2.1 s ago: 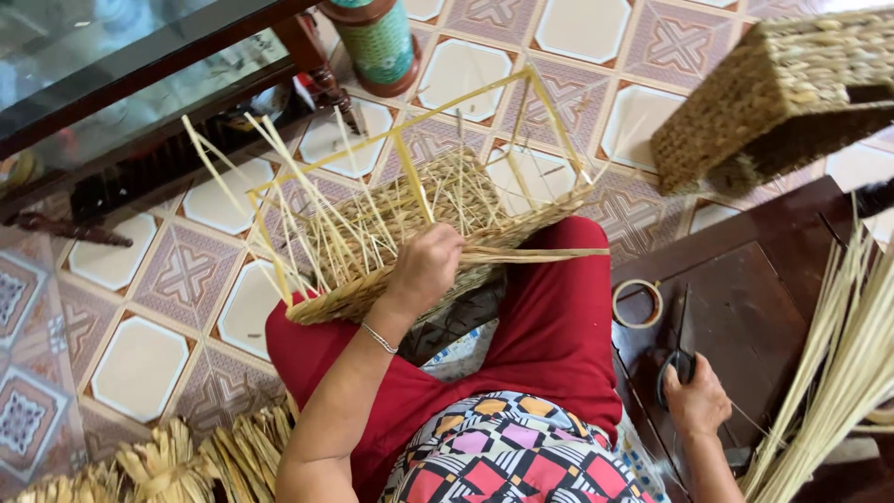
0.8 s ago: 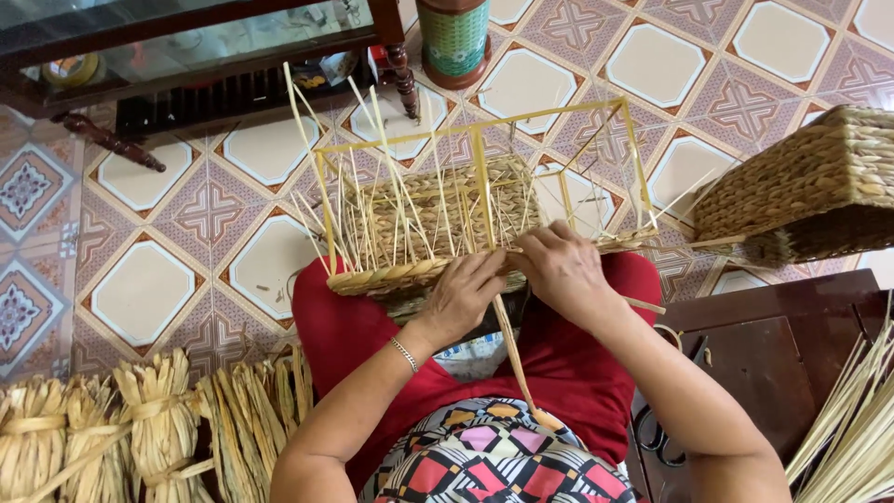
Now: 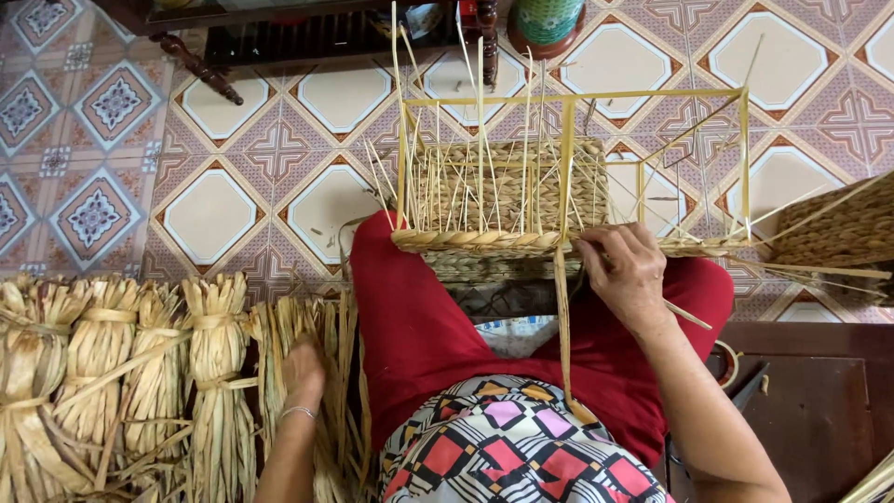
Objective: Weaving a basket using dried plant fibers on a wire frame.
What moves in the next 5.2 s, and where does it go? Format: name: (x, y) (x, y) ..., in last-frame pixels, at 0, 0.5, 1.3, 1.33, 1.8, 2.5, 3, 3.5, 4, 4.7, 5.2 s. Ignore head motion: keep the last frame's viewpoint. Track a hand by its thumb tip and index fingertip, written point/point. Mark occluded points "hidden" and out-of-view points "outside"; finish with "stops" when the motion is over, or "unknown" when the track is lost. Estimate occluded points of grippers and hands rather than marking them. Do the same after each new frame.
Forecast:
partly woven wire-frame basket: (552, 184) (562, 186) (567, 173) (565, 173) (573, 168) (567, 178) (570, 180) (569, 179) (570, 177) (562, 178) (557, 180)
long dried fiber strand: hidden (479, 291) (851, 316) (864, 325) (771, 272) (741, 272) (736, 288) (737, 295) (737, 295) (725, 310) (697, 356)
left hand: (307, 351)/(305, 341) (463, 309)/(463, 297) (566, 246)/(575, 233) (565, 246)/(574, 233) (557, 250)/(556, 248) (581, 246)/(601, 212) (576, 236)/(576, 225) (588, 227)/(588, 218) (594, 244)/(595, 233) (598, 221)/(594, 193) (585, 233)/(595, 224)
right hand: (581, 242)/(589, 239) (586, 252)/(587, 240) outside outside (607, 230)/(618, 225) (599, 225)/(598, 205) (593, 223)/(596, 223) (613, 241)/(613, 230) (611, 251)/(611, 235) (625, 267)/(631, 256) (568, 315)/(603, 272)

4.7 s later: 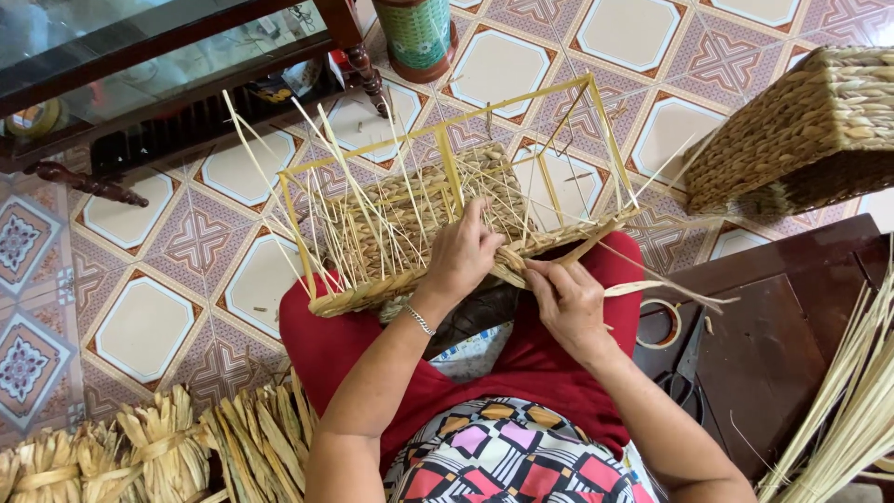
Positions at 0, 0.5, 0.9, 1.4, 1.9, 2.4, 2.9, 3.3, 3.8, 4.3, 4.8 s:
long dried fiber strand: (629, 286) (623, 334) (595, 330) (582, 327) (582, 321) (583, 323) (582, 327) (546, 296) (639, 247) (672, 351) (679, 379)
left hand: (499, 234)/(486, 209) (492, 247)/(498, 236) (488, 242)/(516, 200) (512, 236)/(512, 218) (517, 235)/(506, 228) (530, 250)/(522, 246) (524, 248)/(515, 244) (512, 249)/(517, 247) (513, 264)/(519, 251) (523, 256)/(516, 242) (512, 248)/(506, 250)
right hand: (531, 272)/(532, 261) (502, 329)/(519, 280) (608, 241)/(627, 213) (541, 223)/(544, 223) (597, 192)/(608, 176) (532, 192)/(564, 150) (603, 227)/(636, 213) (541, 305)/(546, 257) (548, 257)/(536, 229) (544, 240)/(554, 240) (531, 248)/(564, 243)

